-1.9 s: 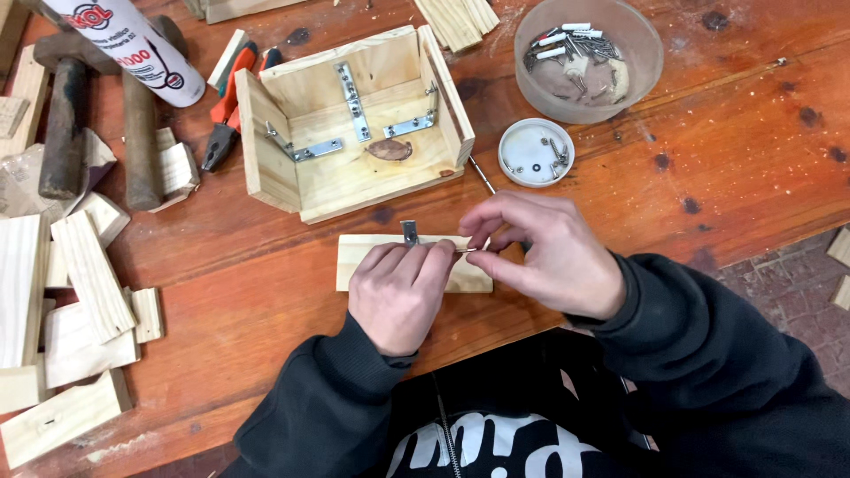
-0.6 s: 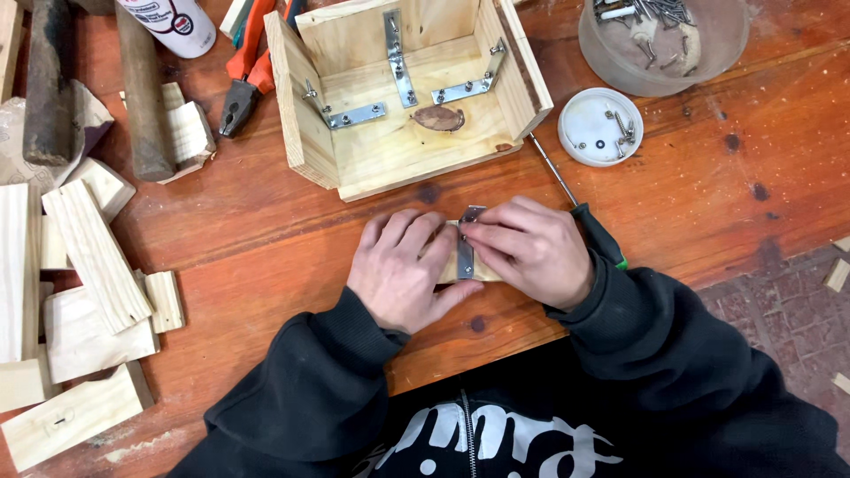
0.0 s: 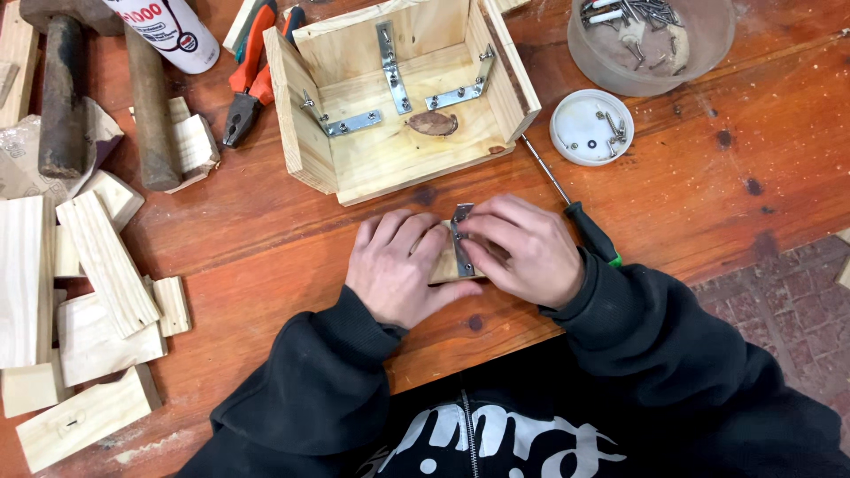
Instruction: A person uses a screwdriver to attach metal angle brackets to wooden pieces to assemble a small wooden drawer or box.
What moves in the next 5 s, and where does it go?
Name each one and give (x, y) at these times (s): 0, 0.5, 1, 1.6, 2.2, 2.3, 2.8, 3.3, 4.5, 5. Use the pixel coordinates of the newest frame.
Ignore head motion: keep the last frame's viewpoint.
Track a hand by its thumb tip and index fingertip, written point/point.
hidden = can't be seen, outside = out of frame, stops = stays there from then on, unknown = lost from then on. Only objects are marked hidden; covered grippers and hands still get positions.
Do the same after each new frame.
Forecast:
screwdriver with black and green handle: (574, 210) (574, 210) (574, 210) (686, 220) (815, 217) (720, 212) (595, 212) (570, 214) (529, 289) (553, 287)
small pine board: (445, 252) (446, 246) (485, 250) (485, 250) (485, 250) (485, 250) (480, 252) stops
small silver screw: (460, 236) (457, 230) (471, 233) (489, 238) (475, 239) (472, 239) (462, 239) (462, 236) hidden hidden
left hand: (480, 283)/(445, 233) (471, 268)/(445, 233) (485, 276)/(473, 262) (609, 238)/(620, 213) (526, 220)/(540, 199) (500, 240)/(512, 221) (451, 244)/(461, 228) (449, 242)/(461, 225) (459, 238)/(455, 242) (461, 237)/(463, 230)
right hand: (461, 239)/(460, 231) (465, 235)/(463, 231) (494, 243)/(488, 235) (639, 241)/(643, 215) (769, 194)/outside (707, 164)/(813, 72) (613, 171)/(646, 30) (573, 172)/(602, 43) (482, 239)/(461, 202) (516, 250)/(512, 198)

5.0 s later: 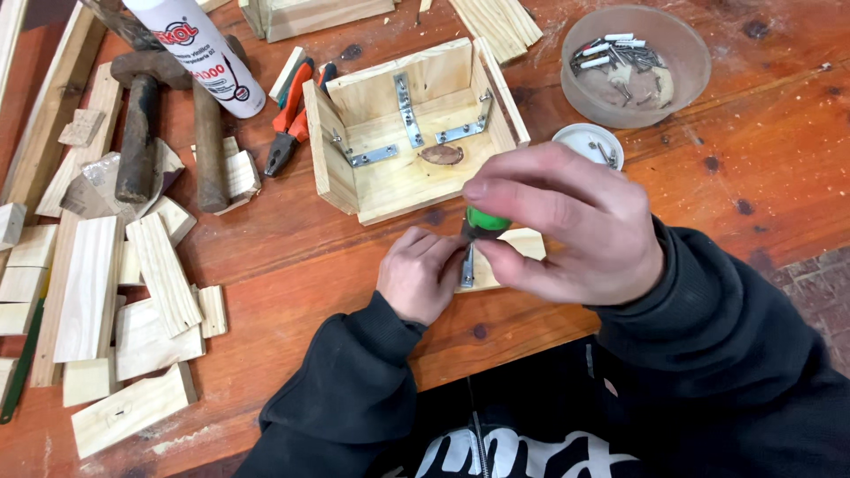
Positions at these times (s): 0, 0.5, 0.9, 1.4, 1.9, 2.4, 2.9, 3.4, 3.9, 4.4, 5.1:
screwdriver with black and green handle: (479, 226) (489, 216) (482, 216) (505, 209) (494, 218) (484, 226) (477, 210) (484, 215) (483, 218) (464, 216) (459, 234)
left hand: (462, 248)/(464, 242) (463, 255)/(458, 252) (478, 270)/(466, 239) (479, 271)/(466, 243) (476, 270)/(466, 241) (476, 271)/(455, 252) (471, 267)/(462, 243) (459, 251)/(464, 242) (468, 261)/(462, 244) (465, 263)/(452, 263) (461, 261)/(449, 250)
right hand: (486, 234)/(477, 190) (458, 250)/(487, 178) (486, 223)/(480, 180) (467, 229)/(507, 165) (482, 235)/(499, 179) (446, 243)/(501, 170) (472, 223)/(470, 164) (502, 216)/(482, 160) (507, 219)/(475, 178) (426, 234)/(437, 172) (425, 239)/(439, 199)

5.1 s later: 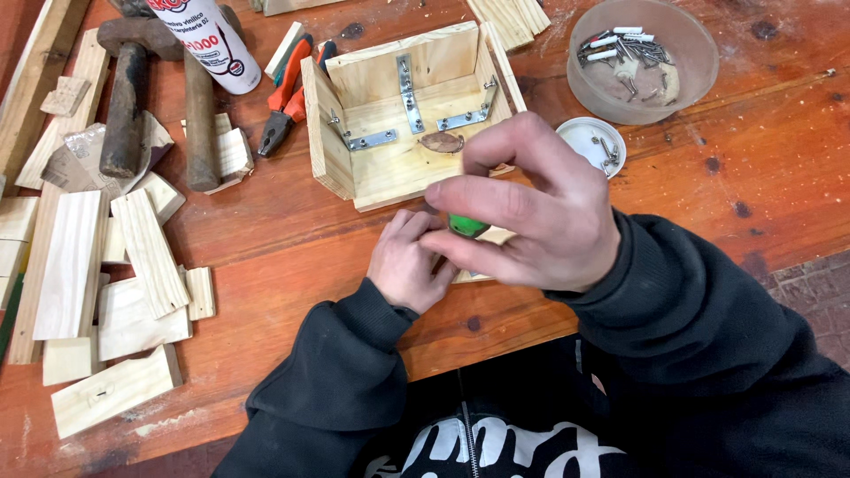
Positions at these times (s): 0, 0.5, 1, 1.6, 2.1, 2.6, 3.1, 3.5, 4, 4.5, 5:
screwdriver with black and green handle: (465, 226) (452, 239) (463, 207) (456, 164) (445, 175) (444, 173) (454, 169) (432, 173) (445, 180) (452, 179) (427, 202)
left hand: (458, 253)/(447, 241) (451, 255)/(459, 235) (445, 244)/(465, 244) (464, 243)/(476, 242) (459, 240)/(475, 236) (453, 246)/(459, 241) (460, 241)/(462, 233) (452, 239)/(454, 235) (442, 243)/(445, 250) (454, 245)/(463, 241) (437, 251)/(446, 247)
right hand: (427, 230)/(444, 188) (426, 250)/(439, 219) (414, 240)/(432, 206) (409, 236)/(419, 205) (445, 244)/(409, 225) (432, 196)/(456, 208) (439, 231)/(445, 197) (430, 261)/(411, 201) (422, 201)/(419, 201) (430, 259)/(426, 221) (425, 231)/(443, 223)

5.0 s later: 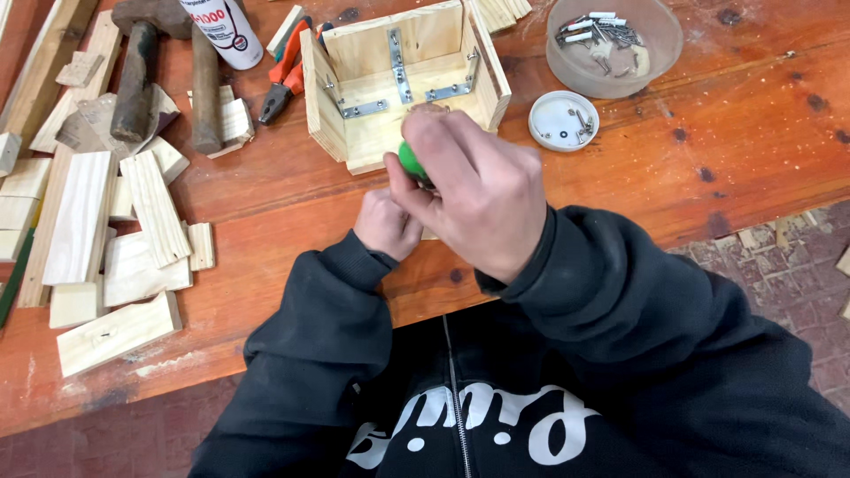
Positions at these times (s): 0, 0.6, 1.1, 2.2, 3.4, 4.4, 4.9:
screwdriver with black and green handle: (417, 166) (588, 178) (542, 183) (562, 145) stops
small pine board: (458, 215) (461, 214) (463, 210) (459, 204) (437, 216) (437, 216) (448, 206)
small silver screw: hidden hidden hidden hidden (575, 128) (525, 157) (492, 176)
left hand: (423, 203)/(432, 201) (470, 239)/(449, 191) (467, 238)/(450, 190) (472, 219)/(441, 181) (608, 184)/(566, 136) (529, 177)/(538, 154) (474, 208)/(471, 206)
right hand: (405, 137)/(418, 121) (582, 192)/(621, 199) (542, 202)/(552, 200) (489, 228)/(485, 216) (574, 131)/(582, 137) (554, 154)/(546, 155) (497, 163)/(491, 170)

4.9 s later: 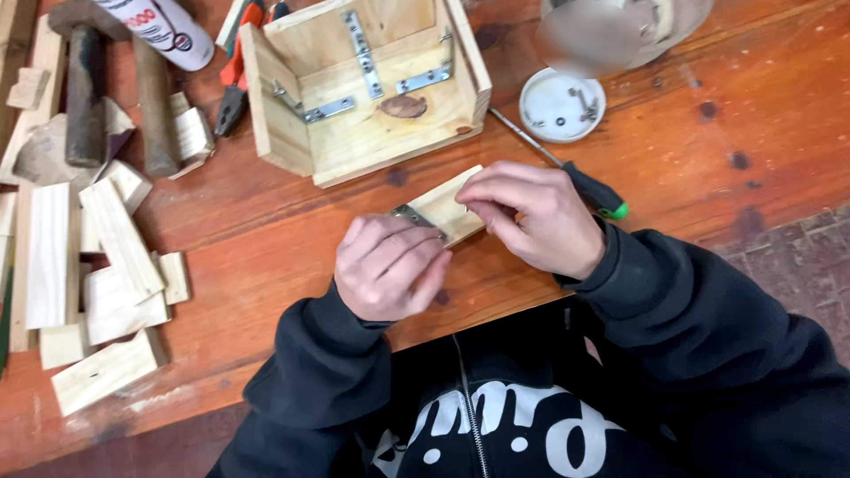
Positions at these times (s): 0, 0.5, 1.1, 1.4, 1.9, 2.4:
small silver screw: (466, 208) (431, 243) (424, 242) stops
left hand: (447, 246)/(445, 242) (388, 209)/(374, 177) (407, 215)/(402, 196) stops
right hand: (471, 192)/(464, 202) (442, 235)/(433, 240) (428, 234)/(421, 239) (430, 240)/(422, 238) (428, 232)/(423, 241) (426, 240)/(418, 235)

